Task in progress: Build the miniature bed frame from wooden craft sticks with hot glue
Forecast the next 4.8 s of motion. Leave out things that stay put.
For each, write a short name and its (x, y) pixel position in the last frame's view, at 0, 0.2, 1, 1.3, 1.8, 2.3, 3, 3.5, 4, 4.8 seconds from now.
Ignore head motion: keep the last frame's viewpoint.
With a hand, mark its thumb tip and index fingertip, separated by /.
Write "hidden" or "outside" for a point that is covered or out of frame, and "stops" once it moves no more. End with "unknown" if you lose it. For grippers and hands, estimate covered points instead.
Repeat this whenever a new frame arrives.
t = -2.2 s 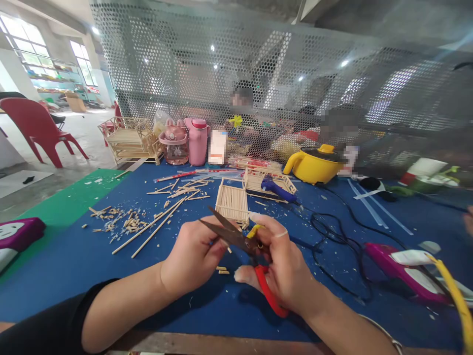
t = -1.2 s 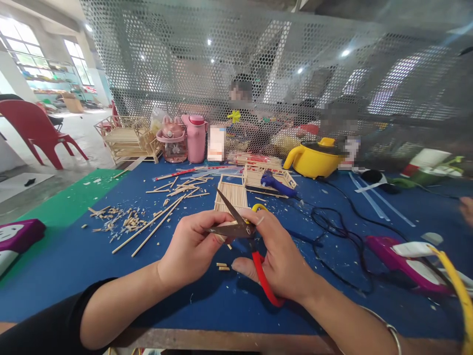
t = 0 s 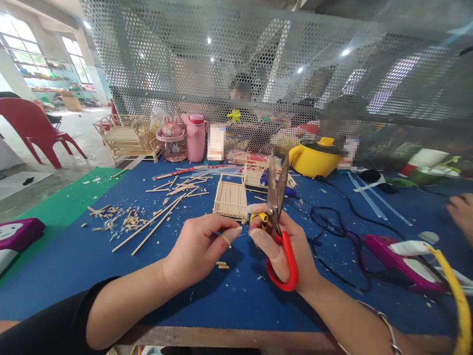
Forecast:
scissors with red and yellow handles: (276, 225) (271, 224) (282, 227) (277, 224) (281, 223) (258, 240) (250, 248) (248, 243) (251, 237) (284, 213)
short wooden stick piece: (240, 226) (240, 226) (240, 227) (244, 237) (245, 232) (229, 213) (232, 215) (232, 216) (232, 216) hidden
left hand: (237, 230)/(241, 231) (241, 238)/(248, 233) (241, 231)/(242, 233) (242, 242)/(243, 216) (247, 238)/(252, 241) (227, 214)/(233, 228) (230, 218)/(234, 233) (230, 220)/(232, 233) (229, 218)/(233, 229) (215, 259)/(219, 266)
right hand: (247, 230)/(250, 214) (240, 230)/(245, 215) (247, 231)/(255, 209) (245, 230)/(253, 210) (246, 227)/(255, 209) (249, 250)/(236, 228) (246, 271)/(222, 229) (228, 257)/(237, 254) (241, 239)/(245, 251) (269, 212)/(260, 224)

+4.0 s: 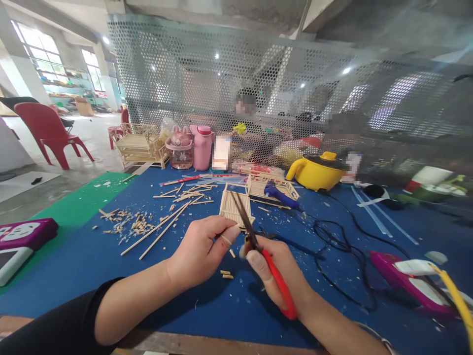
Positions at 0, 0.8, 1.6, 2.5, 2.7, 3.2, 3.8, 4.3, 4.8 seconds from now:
scissors with red and yellow handles: (256, 247) (288, 225) (263, 237) (254, 242) (255, 241) (259, 241) (280, 229) (267, 239) (254, 237)
short wooden stick piece: (225, 272) (228, 272) (234, 221) (231, 230) (233, 229) (236, 228) (236, 229) (237, 229) hidden
left hand: (236, 227)/(239, 238) (219, 267)/(223, 275) (238, 223)/(237, 225) (229, 234)/(236, 228) (234, 230)/(238, 235) (238, 230)/(236, 230) (252, 254)/(257, 244) (241, 234)/(242, 229) (226, 238)/(235, 232)
right hand: (247, 248)/(249, 261) (274, 223)/(265, 234) (247, 242)/(254, 236) (238, 250)/(254, 238) (242, 246)/(256, 244) (242, 246)/(251, 237) (248, 242)/(249, 236) (248, 242)/(253, 229) (242, 247)/(255, 229)

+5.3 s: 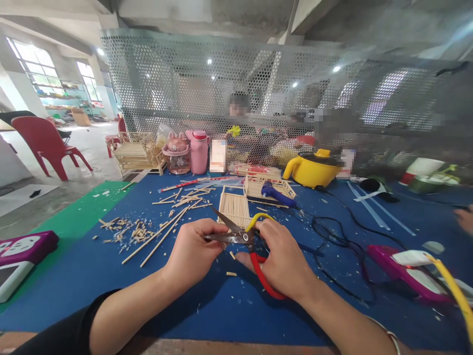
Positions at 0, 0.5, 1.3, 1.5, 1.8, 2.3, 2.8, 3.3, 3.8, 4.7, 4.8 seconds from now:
scissors with red and yellow handles: (249, 241) (245, 215) (244, 229) (245, 232) (247, 233) (248, 234) (272, 213) (279, 213) (275, 220) (251, 202) (261, 203)
miniature wooden stick bed frame: (234, 208) (234, 208) (234, 208) (234, 208) (234, 208) (234, 208) (234, 208) (235, 213) (240, 218) (228, 215) (229, 219)
left hand: (222, 241)/(230, 237) (225, 206)/(234, 203) (222, 212)/(231, 214) (226, 211)/(233, 217) (230, 213)/(235, 218) (229, 213)/(235, 216) (219, 216)/(223, 216) (221, 242)/(227, 242) (234, 221)/(234, 224) (209, 210)/(211, 215) (209, 208)/(209, 211)
right hand: (238, 250)/(249, 234) (235, 221)/(244, 216) (233, 235)/(241, 227) (229, 238)/(238, 232) (230, 240)/(238, 238) (230, 238)/(237, 239) (260, 216)/(271, 225) (266, 211)/(276, 224) (262, 220)/(260, 229) (240, 199)/(245, 214) (248, 196)/(250, 212)

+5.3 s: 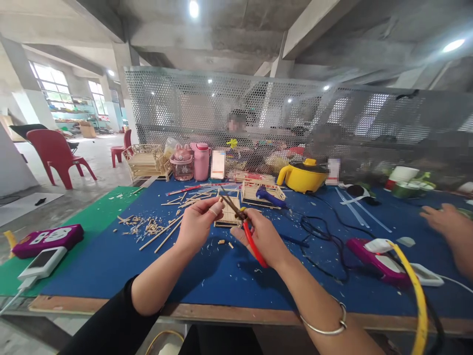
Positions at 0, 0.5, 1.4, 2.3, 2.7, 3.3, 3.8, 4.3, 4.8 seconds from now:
scissors with red and yellow handles: (243, 219) (239, 218) (239, 218) (241, 220) (238, 219) (239, 222) (243, 216) (263, 204) (253, 209)
short wooden stick piece: (220, 199) hidden hidden hidden hidden hidden hidden (235, 215) (226, 207)
left hand: (225, 203)/(224, 200) (225, 212)/(228, 207) (222, 206)/(224, 203) (222, 207)/(226, 206) (220, 208)/(224, 206) (221, 210)/(227, 210) (224, 211)/(228, 211) (234, 220)/(237, 213) (231, 208)/(227, 209)
right hand: (230, 227)/(238, 221) (230, 229)/(239, 216) (229, 224)/(238, 219) (229, 225)/(240, 223) (227, 227)/(239, 218) (226, 226)/(241, 224) (230, 222)/(242, 227) (237, 216)/(240, 220) (237, 213)/(243, 223)

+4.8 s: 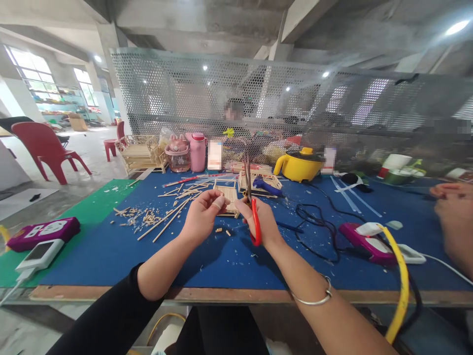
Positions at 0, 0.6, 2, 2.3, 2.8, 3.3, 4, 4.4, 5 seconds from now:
scissors with red and yellow handles: (250, 197) (260, 197) (237, 208) (238, 209) (253, 196) (257, 196) (233, 211) stops
short wooden stick piece: (222, 195) (221, 194) hidden hidden (233, 206) (229, 202) (222, 197) (222, 197) hidden
left hand: (228, 196)/(224, 197) (227, 197)/(223, 196) (220, 202)/(225, 199) (223, 201)/(225, 200) (233, 212)/(236, 205) (234, 214)/(238, 213) (220, 197)/(223, 204) (220, 197)/(221, 208) (220, 198)/(219, 210)
right hand: (233, 202)/(240, 211) (254, 208)/(252, 207) (240, 218)/(236, 211) (240, 215)/(238, 214) (233, 209)/(236, 205) (235, 208)/(238, 206) (231, 218)/(218, 218) (233, 222)/(219, 218) (228, 220)/(223, 223)

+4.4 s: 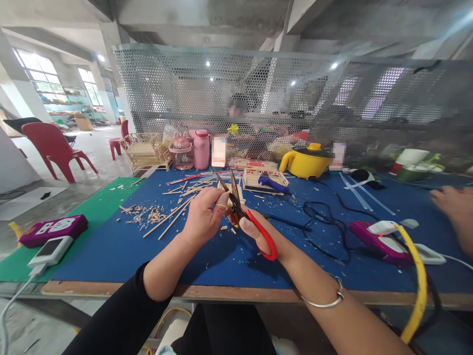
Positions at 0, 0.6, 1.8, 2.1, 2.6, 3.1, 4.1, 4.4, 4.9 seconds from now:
scissors with red and yellow handles: (239, 210) (238, 211) (289, 216) (289, 219) (301, 217) (295, 221) stops
short wooden stick piece: (228, 194) hidden (222, 210) (239, 224) (275, 249) (223, 221) hidden hidden hidden
left hand: (226, 195)/(227, 205) (226, 196)/(225, 207) (221, 212)/(220, 218) (239, 224)/(239, 230) (273, 252)/(266, 256) (221, 221)/(225, 238) (220, 209)/(220, 209) (224, 210)/(222, 213) (220, 202)/(222, 200)
right hand: (240, 220)/(225, 216) (235, 218)/(229, 221) (292, 221)/(304, 227) (294, 227)/(300, 230) (302, 224)/(308, 227) (234, 225)/(226, 216) (226, 203)/(221, 203) (239, 196)/(237, 195) (235, 200)/(233, 199)

